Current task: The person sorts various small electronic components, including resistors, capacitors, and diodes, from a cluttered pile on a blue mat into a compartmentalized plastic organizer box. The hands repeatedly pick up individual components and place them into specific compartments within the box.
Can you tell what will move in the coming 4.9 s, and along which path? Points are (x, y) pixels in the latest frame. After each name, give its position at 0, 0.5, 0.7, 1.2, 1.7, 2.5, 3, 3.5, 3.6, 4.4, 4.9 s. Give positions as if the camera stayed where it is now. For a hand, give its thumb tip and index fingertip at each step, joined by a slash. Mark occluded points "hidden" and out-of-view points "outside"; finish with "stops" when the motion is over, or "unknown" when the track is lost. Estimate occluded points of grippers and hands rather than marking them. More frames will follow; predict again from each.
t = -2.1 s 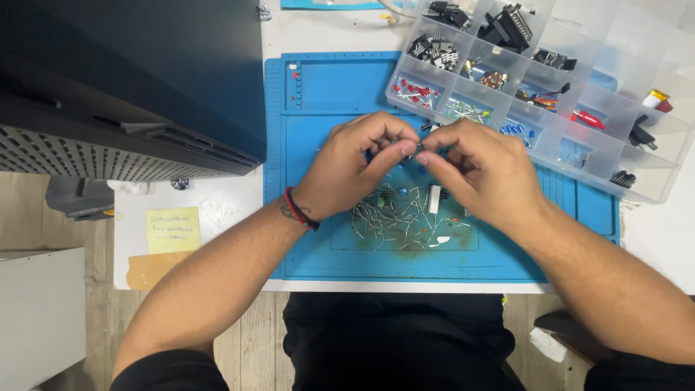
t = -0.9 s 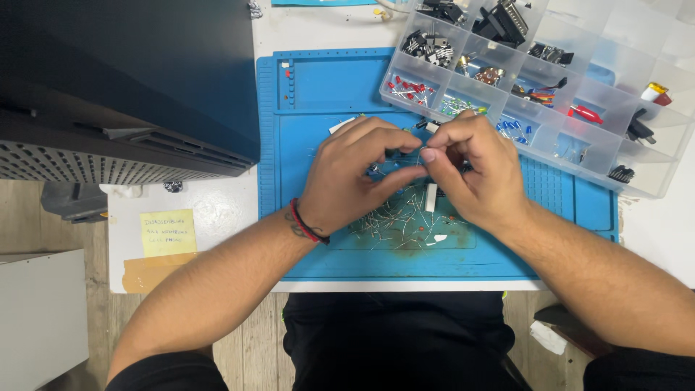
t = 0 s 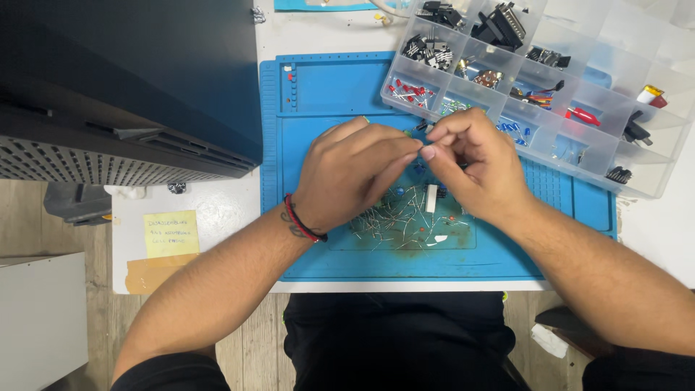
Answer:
right hand: (430, 148)/(433, 138) (427, 150)/(429, 144) (427, 151)/(427, 147) (427, 155)/(430, 149) (429, 159)/(432, 151) (425, 157)/(431, 151) (426, 152)/(427, 155) (423, 160)/(425, 151) (419, 164)/(425, 151) (427, 160)/(429, 152) (427, 156)/(429, 151)

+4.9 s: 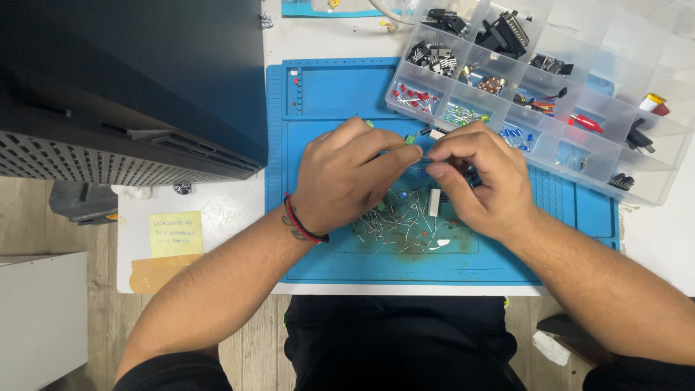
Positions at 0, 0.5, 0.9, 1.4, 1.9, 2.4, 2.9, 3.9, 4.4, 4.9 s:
small black diode with wire leads: (425, 157) (424, 156) (422, 161) (423, 159) (424, 160) (422, 162) (428, 163) hidden hidden (601, 13)
left hand: (408, 153)/(422, 151) (407, 153)/(416, 150) (414, 159)/(417, 158) (411, 157)/(422, 154) (411, 158)/(423, 154) (408, 161)/(423, 159) (416, 166)/(433, 161) (411, 159)/(422, 151) (410, 155)/(417, 161) (410, 157)/(416, 166)
right hand: (431, 160)/(433, 155) (429, 169)/(436, 154) (431, 157)/(427, 160) (429, 154)/(428, 156) (440, 152)/(430, 155) (430, 151)/(425, 157) (435, 160)/(432, 131) (451, 154)/(529, 89) (614, 36)/(640, 23) (616, 37)/(617, 23)

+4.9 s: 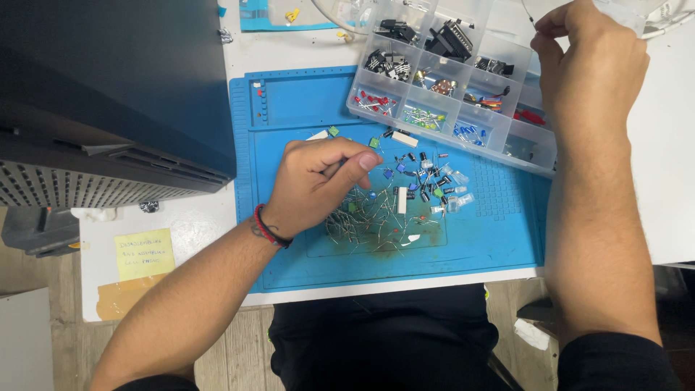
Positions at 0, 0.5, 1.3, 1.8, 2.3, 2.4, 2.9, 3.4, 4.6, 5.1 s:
white ceramic block resistor: (318, 136) (318, 136) (318, 136) (316, 139) (338, 137) (355, 140) (386, 167) (390, 167) hidden hidden
left hand: (371, 158)/(378, 167) (369, 156)/(377, 163) (315, 106)/(319, 106) (313, 145)/(294, 144) (328, 142)/(324, 136) (342, 142)/(342, 139) (377, 162)/(381, 158) (383, 170)/(377, 168) (384, 177)/(376, 158) (327, 156)/(345, 142)
right hand: (547, 40)/(547, 28) (569, 24)/(594, 26) (487, 129)/(488, 132) (458, 166)/(455, 153) (441, 161)/(447, 157) (427, 161)/(438, 158) (394, 179)/(394, 155) (395, 177)/(392, 160) (660, 8)/(651, 30) (469, 101)/(468, 81)

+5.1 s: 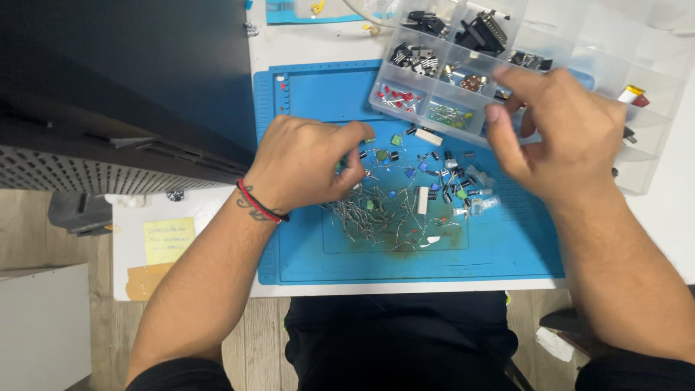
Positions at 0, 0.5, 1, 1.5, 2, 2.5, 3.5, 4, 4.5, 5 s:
short white ceramic resistor: (357, 186) (354, 179) (380, 171) (408, 177) (412, 174) (414, 175) (414, 172) (466, 115) (631, 27) hidden
left hand: (347, 152)/(366, 138) (342, 181)/(351, 174) (371, 173)/(373, 166) (399, 171)/(398, 172) (407, 183)/(407, 171) (405, 179)/(410, 175) (403, 171)/(412, 171) (407, 176)/(417, 145) (409, 179)/(417, 165) (396, 155)/(398, 143)
right hand: (499, 98)/(499, 76) (486, 106)/(479, 98) (446, 148)/(448, 143) (409, 192)/(417, 168) (417, 179)/(422, 168) (417, 179)/(423, 168) (416, 173)/(423, 172) (472, 119)/(478, 109) (636, 40)/(641, 31) (545, 64)/(545, 58)

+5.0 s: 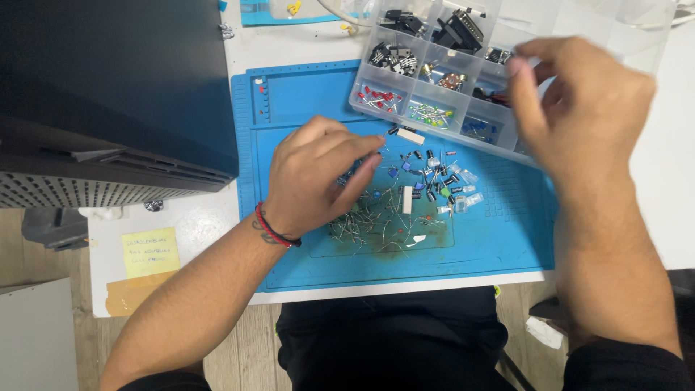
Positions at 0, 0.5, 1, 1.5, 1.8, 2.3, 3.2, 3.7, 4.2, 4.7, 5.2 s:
white ceramic block resistor: (410, 136) (410, 136) (410, 136) (410, 140) (409, 147) (404, 157) (402, 162) (403, 163) (402, 159) (396, 162) (401, 154)
left hand: (377, 156)/(379, 144) (382, 178)/(381, 149) (381, 181)/(388, 146) (374, 173)/(394, 146) (372, 168)/(394, 150) (370, 167)/(382, 144) (356, 167)/(373, 154) (358, 168)/(359, 163) (384, 176)/(391, 149) (386, 169)/(387, 156) (386, 170)/(390, 137)
right hand: (521, 61)/(521, 55) (411, 180)/(427, 158) (386, 191)/(419, 208) (381, 199)/(431, 210) (381, 205)/(432, 209) (378, 208)/(432, 206) (382, 213)/(425, 218) (415, 172)/(410, 162) (408, 166)/(409, 159) (402, 170)/(403, 154) (406, 160)/(406, 153)

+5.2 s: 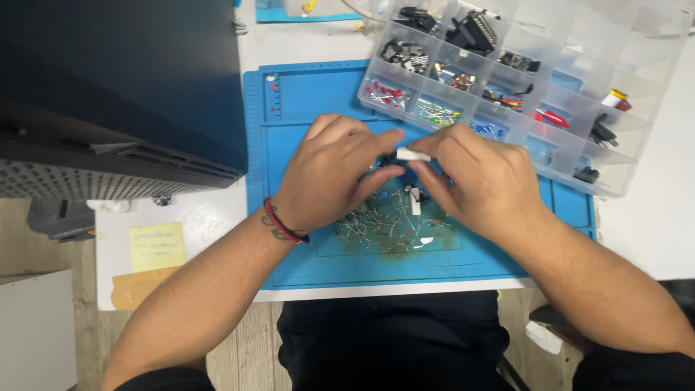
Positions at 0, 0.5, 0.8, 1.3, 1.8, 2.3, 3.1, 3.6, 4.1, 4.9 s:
white ceramic block resistor: (413, 155) (630, 33) (585, 41) hidden hidden hidden hidden hidden hidden hidden
white ceramic block resistor: (415, 201) (415, 201) (415, 201) (415, 201) (415, 201) (415, 201) (415, 201) (415, 201) (416, 201) (415, 176)
left hand: (397, 171)/(403, 137) (406, 182)/(408, 151) (407, 191)/(416, 157) (412, 206)/(424, 187) (410, 187)/(403, 186) (408, 194)/(401, 188) (411, 190)/(416, 163) (401, 195)/(420, 178) (380, 175)/(401, 167) (411, 182)/(399, 164)
right hand: (417, 161)/(418, 154) (629, 47)/(644, 35) (648, 24)/(665, 27) (528, 71)/(531, 71) (433, 171)/(436, 161) (419, 199)/(425, 194) (579, 56)/(601, 24) (529, 96)/(527, 81) (419, 223)/(417, 187) (425, 180)/(404, 164)

